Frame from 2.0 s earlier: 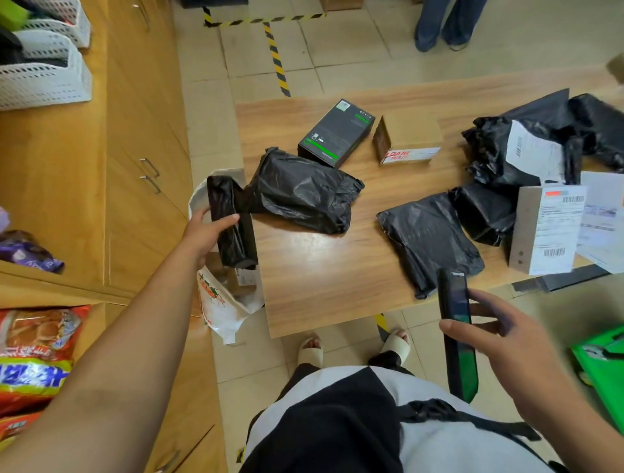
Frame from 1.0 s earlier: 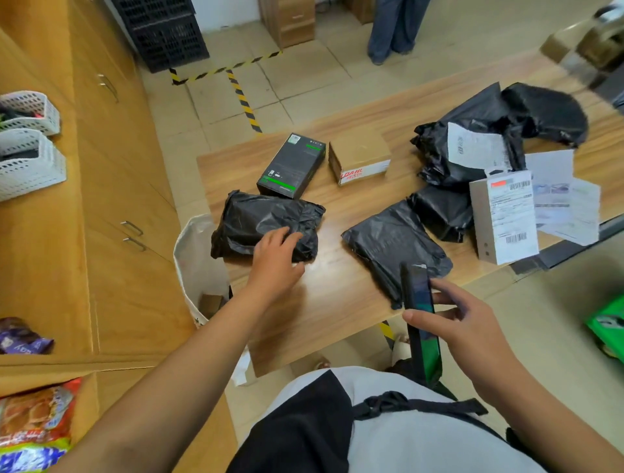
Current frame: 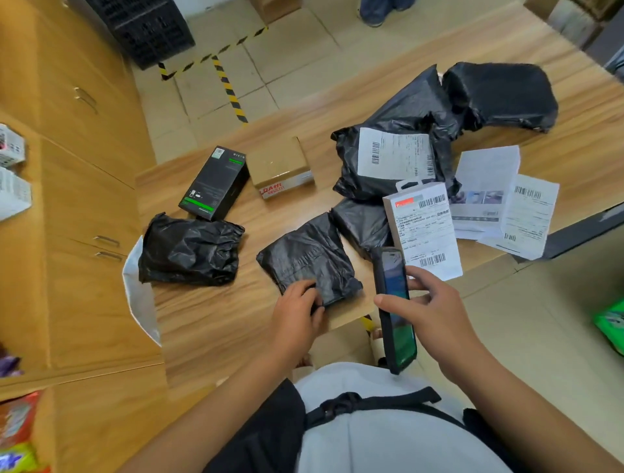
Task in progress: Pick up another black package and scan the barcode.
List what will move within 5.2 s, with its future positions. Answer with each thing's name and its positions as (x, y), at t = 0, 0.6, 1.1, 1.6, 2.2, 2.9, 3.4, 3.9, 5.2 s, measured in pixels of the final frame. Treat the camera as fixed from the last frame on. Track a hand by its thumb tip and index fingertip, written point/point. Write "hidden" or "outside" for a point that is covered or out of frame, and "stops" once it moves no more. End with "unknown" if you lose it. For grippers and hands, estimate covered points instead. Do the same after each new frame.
black handheld barcode scanner: (396, 309) (408, 300) (415, 301) (422, 302) (380, 312) (351, 345) (342, 374) (345, 386) (312, 276)
flat black plastic package with label: (309, 261) (298, 281) (301, 302) (297, 292) (290, 290) (285, 290) (286, 289) (281, 293) (264, 298)
left hand: (320, 307)/(320, 308) (262, 296)/(267, 289) (271, 327)/(251, 318) (305, 327)/(297, 275) (300, 302)/(271, 272) (303, 318)/(301, 264) (301, 326)/(301, 266) (287, 330)/(300, 273) (278, 344)/(259, 304)
right hand: (379, 300)/(395, 263) (386, 292)/(399, 248) (393, 294)/(400, 247) (401, 295)/(410, 249) (356, 304)/(376, 262) (312, 345)/(341, 302) (297, 374)/(339, 348) (300, 381)/(344, 358) (288, 269)/(296, 256)

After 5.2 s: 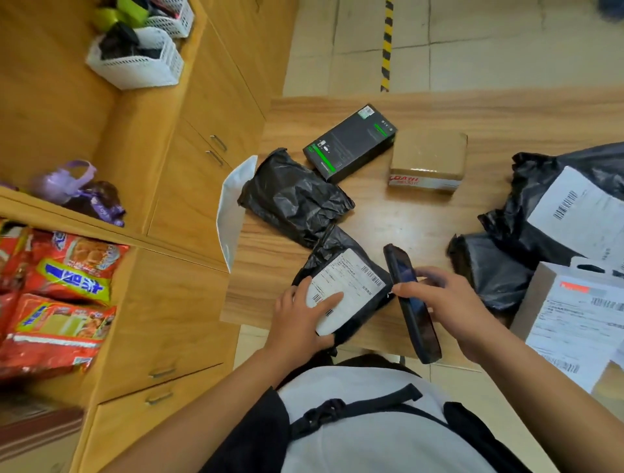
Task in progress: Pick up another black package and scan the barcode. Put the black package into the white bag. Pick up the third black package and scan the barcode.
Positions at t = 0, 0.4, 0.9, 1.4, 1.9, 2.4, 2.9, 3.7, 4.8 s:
black handheld barcode scanner: (412, 303) (349, 281) (264, 263) (278, 311) (282, 322) (336, 334) (411, 341) (483, 372) (459, 382)
flat black plastic package with label: (343, 287) (263, 277) (212, 207) (237, 220) hidden hidden hidden hidden hidden
large black plastic package with label: (293, 197) (293, 197) (293, 197) (293, 197) (296, 198) (301, 198) (300, 204) (359, 278) (351, 265)
left hand: (334, 335)/(336, 290) (253, 328)/(243, 284) (193, 217)/(196, 207) (223, 218)/(224, 217) (258, 217)/(263, 192) (286, 230)/(303, 192) (294, 229)/(298, 221) (330, 271)/(334, 273) (334, 266)/(348, 222)
right hand: (394, 284)/(402, 270) (327, 265)/(342, 249) (242, 248)/(273, 233) (260, 290)/(300, 277) (263, 302)/(310, 291) (322, 311)/(354, 298) (400, 321)/(422, 296) (471, 349)/(488, 316) (449, 350)/(466, 339)

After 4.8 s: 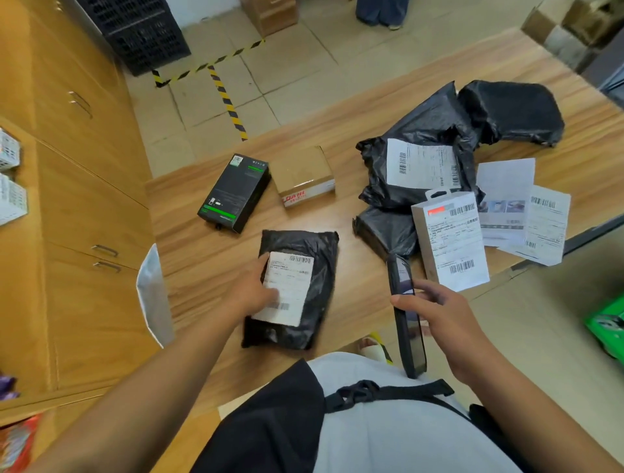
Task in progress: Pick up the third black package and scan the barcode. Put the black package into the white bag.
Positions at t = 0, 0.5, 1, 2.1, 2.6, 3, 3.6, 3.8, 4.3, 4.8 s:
black handheld barcode scanner: (408, 316) (379, 310) (405, 365) (372, 419) (305, 366) (261, 345) (241, 338) (248, 337) (290, 351) (344, 370)
large black plastic package with label: (292, 288) (299, 290) (295, 292) (268, 299) (201, 317) (197, 316) (96, 310) (118, 310) hidden hidden
left hand: (276, 295)/(268, 252) (301, 306)/(287, 271) (323, 327)/(333, 285) (286, 319)/(311, 290) (230, 334)/(224, 288) (226, 334)/(211, 289) (127, 302)/(124, 296) (131, 300)/(136, 297) (216, 254)/(202, 236) (241, 229)/(216, 204)
right hand: (389, 298)/(394, 283) (357, 292)/(362, 281) (363, 372)/(390, 329) (332, 414)/(372, 391) (275, 355)/(308, 314) (232, 338)/(265, 295) (213, 334)/(245, 285) (223, 332)/(252, 286) (266, 340)/(300, 299) (323, 356)/(354, 326)

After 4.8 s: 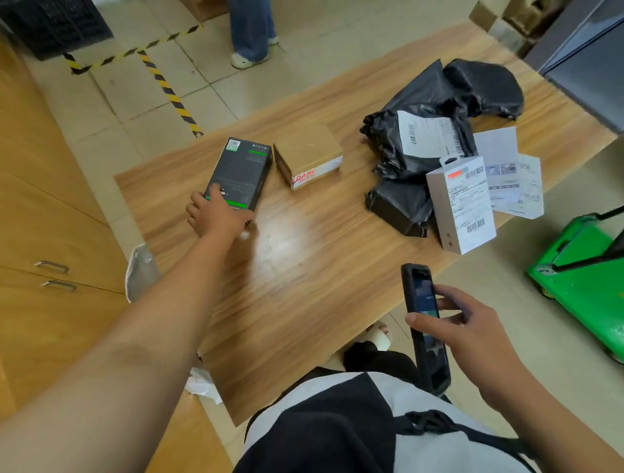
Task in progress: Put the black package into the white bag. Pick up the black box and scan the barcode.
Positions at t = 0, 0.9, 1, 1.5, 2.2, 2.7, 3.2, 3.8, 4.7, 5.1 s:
black handheld barcode scanner: (426, 328) (442, 278) (443, 277) (455, 268) (503, 264) (532, 268) (523, 270) (499, 291) (478, 342) (472, 353)
black box with green stripes: (238, 176) (327, 273) (341, 273) (345, 278) (361, 281) (359, 276) (356, 276) (347, 259) (345, 264) (329, 273)
left hand: (251, 215)/(218, 190) (335, 321)/(302, 294) (348, 318)/(322, 299) (345, 321)/(328, 314) (342, 310)/(329, 306) (364, 314)/(322, 269) (337, 280)/(306, 244) (333, 273)/(319, 235) (325, 272)/(326, 232) (309, 273)/(326, 232)
right hand: (405, 318)/(420, 286) (431, 267)/(418, 243) (430, 266)/(421, 244) (447, 261)/(429, 239) (495, 254)/(480, 233) (518, 257)/(514, 234) (516, 256)/(502, 237) (469, 287)/(467, 253) (439, 348)/(451, 322) (431, 354)/(446, 331)

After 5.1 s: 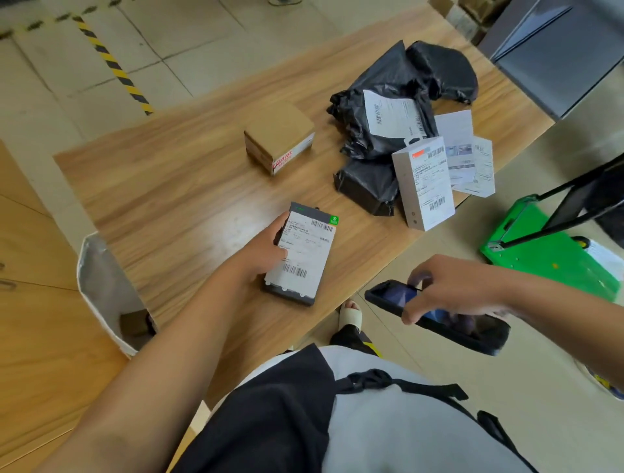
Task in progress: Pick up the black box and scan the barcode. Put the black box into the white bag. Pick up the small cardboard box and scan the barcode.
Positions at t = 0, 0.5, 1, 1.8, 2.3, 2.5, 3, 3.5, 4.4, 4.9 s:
black handheld barcode scanner: (438, 317) (356, 294) (296, 303) (331, 290) (375, 284) (405, 286) (465, 290) (446, 233) (443, 229) (488, 225)
black box with green stripes: (301, 254) (278, 271) (139, 282) (149, 336) hidden hidden hidden hidden hidden hidden
small cardboard box: (279, 138) (279, 138) (279, 138) (279, 138) (279, 138) (279, 138) (282, 140) (314, 236) (324, 254) (332, 232)
left hand: (281, 255)/(296, 213) (270, 319)/(249, 261) (169, 313)/(128, 295) (131, 309)/(126, 304) (232, 223)/(230, 211) (278, 186)/(250, 154) (285, 165)/(254, 126) (301, 279)/(303, 226) (334, 253)/(282, 279) (343, 245)/(315, 231)
right hand: (402, 321)/(414, 300) (341, 281)/(337, 267) (273, 300)/(274, 269) (315, 285)/(312, 256) (357, 269)/(358, 249) (390, 270)/(394, 251) (454, 278)/(449, 261) (445, 216)/(418, 209) (436, 218)/(415, 203) (493, 215)/(454, 203)

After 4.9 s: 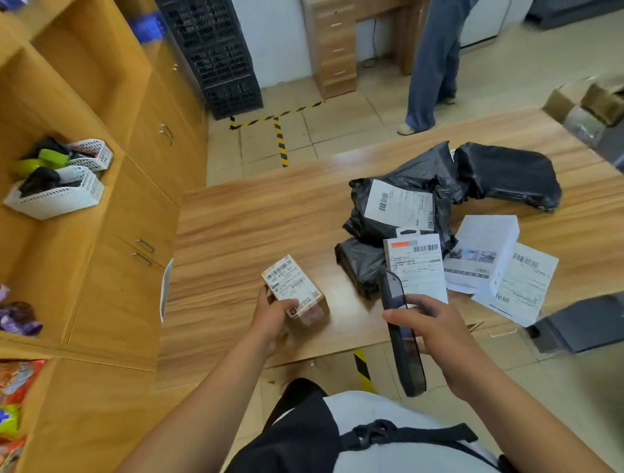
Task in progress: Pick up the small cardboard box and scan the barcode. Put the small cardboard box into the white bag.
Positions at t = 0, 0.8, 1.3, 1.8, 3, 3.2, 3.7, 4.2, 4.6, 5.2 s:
black handheld barcode scanner: (403, 333) (418, 339) (413, 337) (410, 345) (337, 321) (296, 311) (217, 297) (177, 294) (177, 294) (261, 294)
small cardboard box: (295, 291) (312, 284) (313, 282) (314, 283) (280, 284) (216, 275) (118, 274) (140, 273) (157, 301) hidden
left hand: (297, 305)/(280, 283) (310, 302)/(290, 272) (312, 301)/(296, 271) (311, 301)/(294, 270) (282, 297)/(264, 264) (219, 289)/(199, 269) (122, 284)/(107, 280) (141, 278)/(132, 272) (138, 278)/(134, 271) (222, 257)/(226, 248)
right hand: (385, 316)/(391, 299) (383, 339)/(394, 315) (375, 333)/(392, 318) (372, 337)/(392, 324) (315, 304)/(333, 290) (273, 296)/(296, 278) (192, 293)/(224, 268) (157, 285)/(194, 265) (159, 283)/(194, 263) (236, 282)/(280, 266)

